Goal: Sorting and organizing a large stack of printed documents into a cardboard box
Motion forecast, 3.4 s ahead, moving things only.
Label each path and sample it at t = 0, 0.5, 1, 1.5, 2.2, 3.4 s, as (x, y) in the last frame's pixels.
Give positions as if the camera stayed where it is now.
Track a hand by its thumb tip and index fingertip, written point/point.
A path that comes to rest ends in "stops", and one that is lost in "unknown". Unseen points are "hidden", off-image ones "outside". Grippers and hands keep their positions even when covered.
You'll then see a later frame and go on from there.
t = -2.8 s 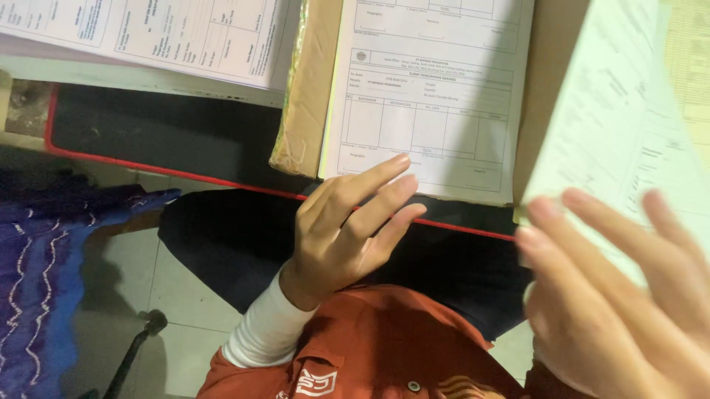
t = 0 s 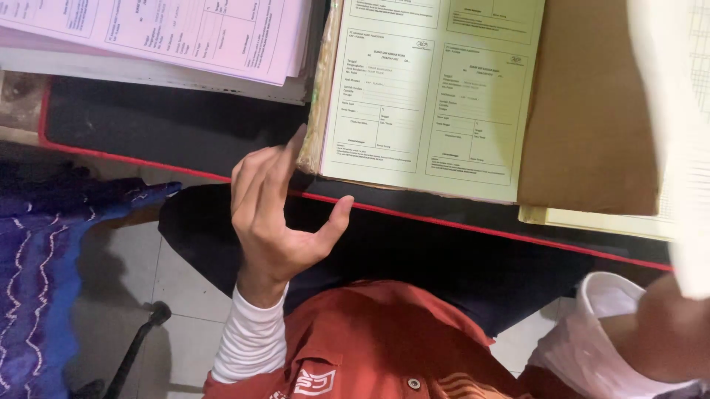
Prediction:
yellow checklist sheet: (679, 122) (441, 83) (429, 72) (429, 72) (429, 72) hidden
pink four-panel form: (166, 28) (166, 28) (166, 28) (166, 28) (192, 24) (410, 99)
left hand: (350, 192)/(296, 140) (380, 230)/(401, 209) (394, 228)/(405, 213) (230, 103)/(233, 81) (157, 64)/(144, 49) (476, 318)/(501, 316)
right hand: (700, 298)/(688, 308) (392, 202)/(383, 176) (438, 199)/(440, 181) (438, 198)/(446, 181) (459, 196)/(453, 190) (628, 232)/(612, 176)

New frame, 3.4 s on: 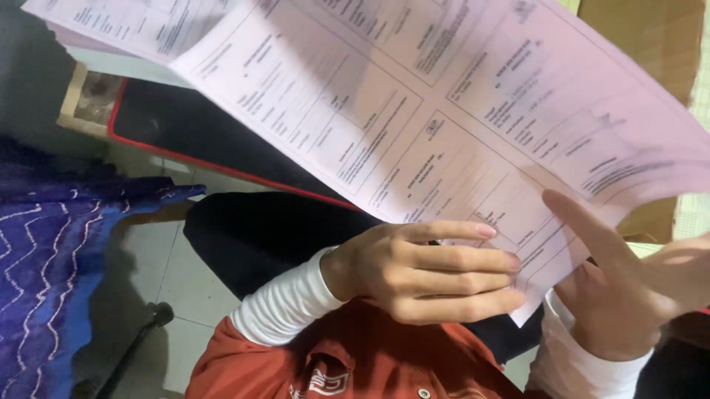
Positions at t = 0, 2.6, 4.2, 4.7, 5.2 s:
pink four-panel form: (444, 111) (460, 104) hidden hidden hidden
pale green printed form: hidden (623, 131) (464, 109) stops
yellow table sheet: (597, 257) (597, 257) (597, 257) (599, 209) (600, 135)
left hand: (499, 296)/(521, 298) (440, 236)/(426, 213) (388, 196)/(339, 155) (388, 195)/(336, 154) (397, 200)/(337, 146)
right hand: (637, 243)/(622, 193) (625, 260)/(590, 202) (609, 266)/(632, 247) unknown

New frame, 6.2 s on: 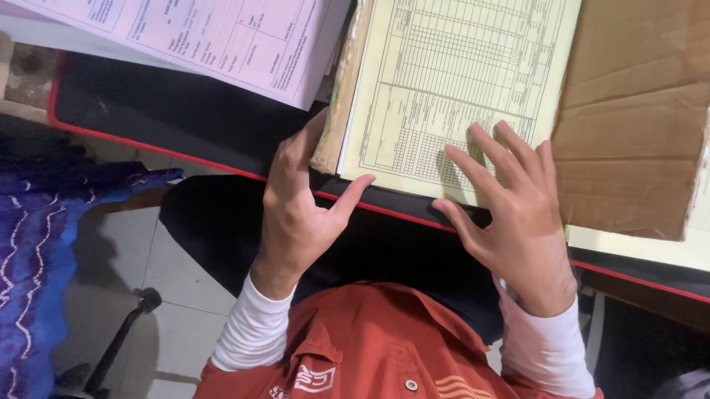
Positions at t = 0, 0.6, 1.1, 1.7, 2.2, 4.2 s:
pink four-panel form: (211, 39) (211, 39) (330, 71) (554, 102) (469, 100) (467, 94)
left hand: (372, 176)/(318, 124) (225, 85)/(246, 78) (388, 150)/(356, 168) (467, 237)/(480, 233) (438, 234)/(451, 221) (428, 197)/(437, 179)
right hand: (435, 200)/(449, 151) (459, 201)/(463, 162) (448, 188)/(458, 139) (587, 226)/(611, 228) (468, 216)/(466, 231) (689, 248)/(676, 254)

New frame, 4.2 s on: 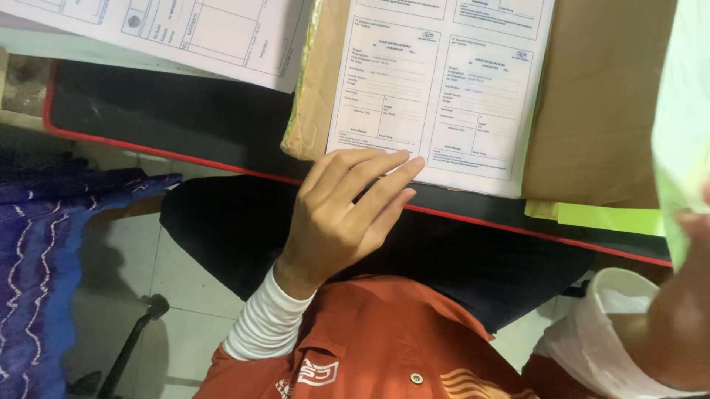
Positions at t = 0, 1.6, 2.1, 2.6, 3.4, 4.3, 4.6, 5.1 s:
pale green printed form: (682, 111) (442, 76) (442, 76) (442, 76) hidden hidden hidden hidden
yellow form with round logo: (683, 173) (683, 173) (683, 173) (688, 183) (462, 80) (435, 82) stops
pink receipt form with tables: (183, 31) (183, 31) (183, 31) (183, 31) (183, 31) (183, 31) (183, 31) (252, 67)
left hand: (409, 182)/(416, 163) (352, 181)/(286, 174) (371, 176)/(301, 138) (373, 189)/(295, 125) (375, 223)/(287, 129) (294, 201)/(249, 133) (248, 88)/(240, 41) (265, 116)/(280, 116)
right hand: (665, 216)/(651, 222) (434, 200)/(441, 149) (618, 241)/(625, 215) outside/(699, 263) (411, 190)/(390, 173) (419, 175)/(422, 143) (433, 170)/(439, 139) (449, 166)/(491, 123)

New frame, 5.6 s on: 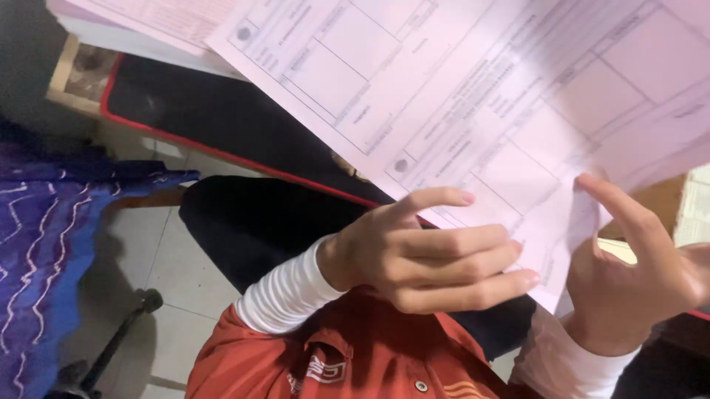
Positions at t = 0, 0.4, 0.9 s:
pink receipt form with tables: (488, 94) (556, 114) (485, 102)
left hand: (512, 261)/(531, 270) (442, 184)/(447, 182) (451, 210)/(468, 203)
right hand: (599, 176)/(588, 185) (557, 236)/(560, 238) (521, 232)/(511, 231)

